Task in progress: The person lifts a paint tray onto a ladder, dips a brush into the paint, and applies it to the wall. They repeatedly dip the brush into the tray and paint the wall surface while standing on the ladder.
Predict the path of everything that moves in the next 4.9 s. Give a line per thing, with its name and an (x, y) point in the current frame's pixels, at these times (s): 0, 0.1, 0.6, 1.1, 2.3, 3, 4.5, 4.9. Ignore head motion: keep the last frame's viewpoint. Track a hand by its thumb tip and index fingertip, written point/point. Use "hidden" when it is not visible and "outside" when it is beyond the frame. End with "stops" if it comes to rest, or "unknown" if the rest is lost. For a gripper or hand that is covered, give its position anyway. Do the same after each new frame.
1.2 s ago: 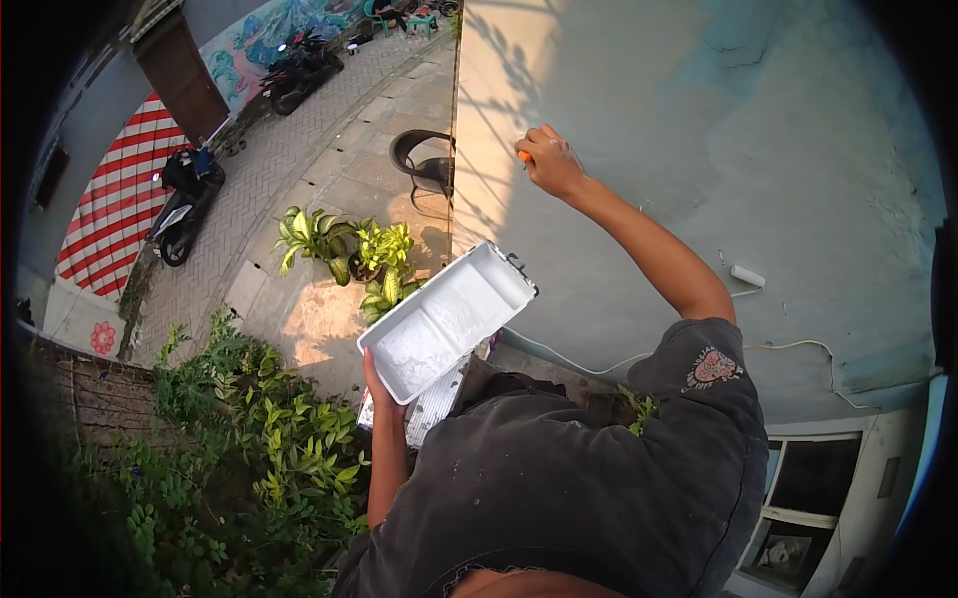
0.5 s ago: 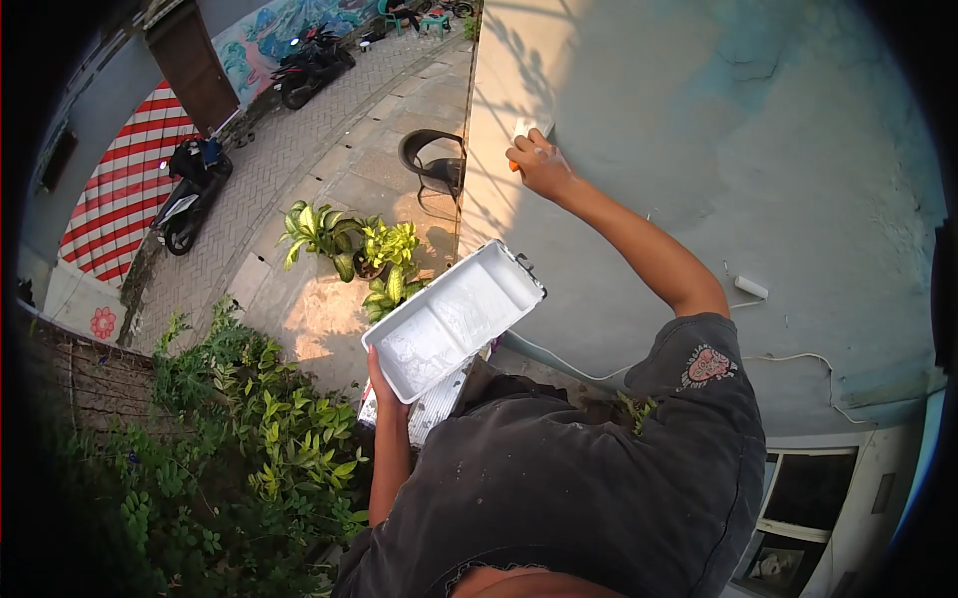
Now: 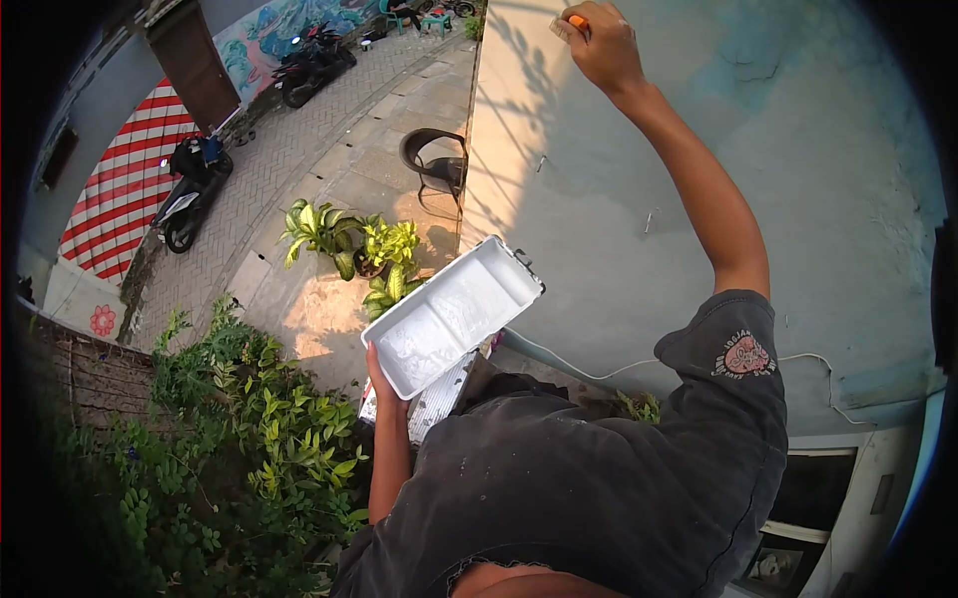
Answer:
white plastic paint tray: (452, 317) (453, 316) (457, 316) (457, 315) (454, 320) (470, 321) (479, 279) (477, 261)
paintbrush with orange-tipped handle: (570, 25) (582, 16) (564, 97) hidden (512, 277) (526, 292) (537, 251) (536, 236)
right hand: (565, 35)/(564, 33) (579, 15)/(575, 12) (557, 98)/(559, 97) outside (530, 251)/(522, 240) (549, 272)/(532, 276) (555, 234)/(536, 240) (556, 221)/(534, 226)

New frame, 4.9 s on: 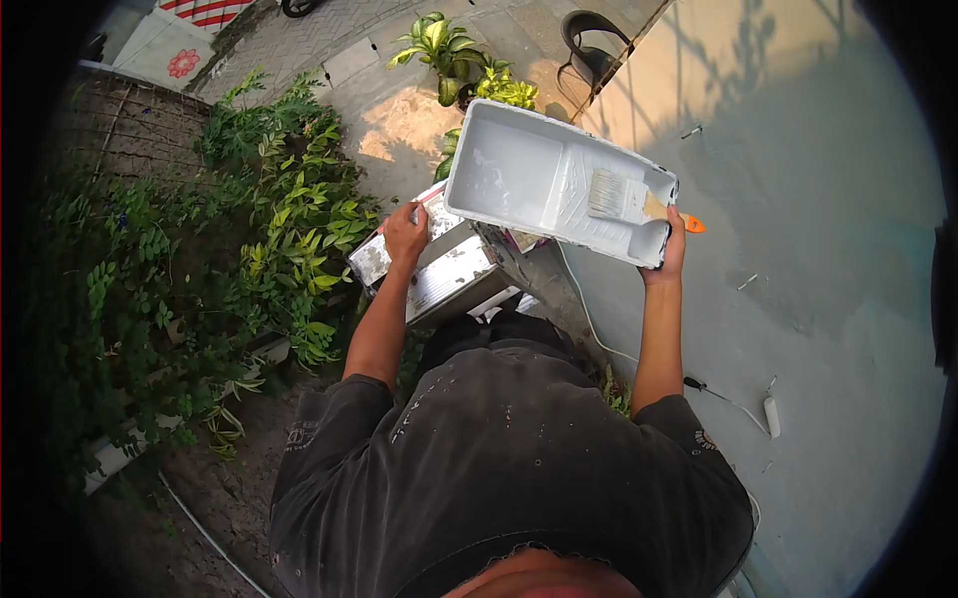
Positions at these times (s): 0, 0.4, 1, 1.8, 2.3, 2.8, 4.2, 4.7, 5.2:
white plastic paint tray: (561, 182) (558, 175) (546, 177) (551, 171) (547, 161) (540, 156) (571, 168) (581, 179) (579, 178)
paintbrush with orange-tipped handle: (641, 203) (637, 189) (623, 187) (622, 181) (618, 172) (611, 164) (638, 187) (641, 205) (639, 207)
left hand: (422, 206)/(417, 206) (418, 201)/(414, 207) (416, 203)/(413, 209) (416, 202)/(414, 210) (415, 201)/(414, 211) (418, 198)/(415, 207) (413, 195)/(410, 207) (416, 186)/(410, 201) (423, 198)/(421, 199)
right hand: (672, 206)/(647, 191) (668, 192)/(645, 178) (655, 184)/(630, 174) (651, 181)/(629, 171) (647, 172)/(623, 163) (639, 164)/(617, 154) (666, 191)/(645, 178) (667, 209)/(647, 196) (663, 212)/(645, 198)

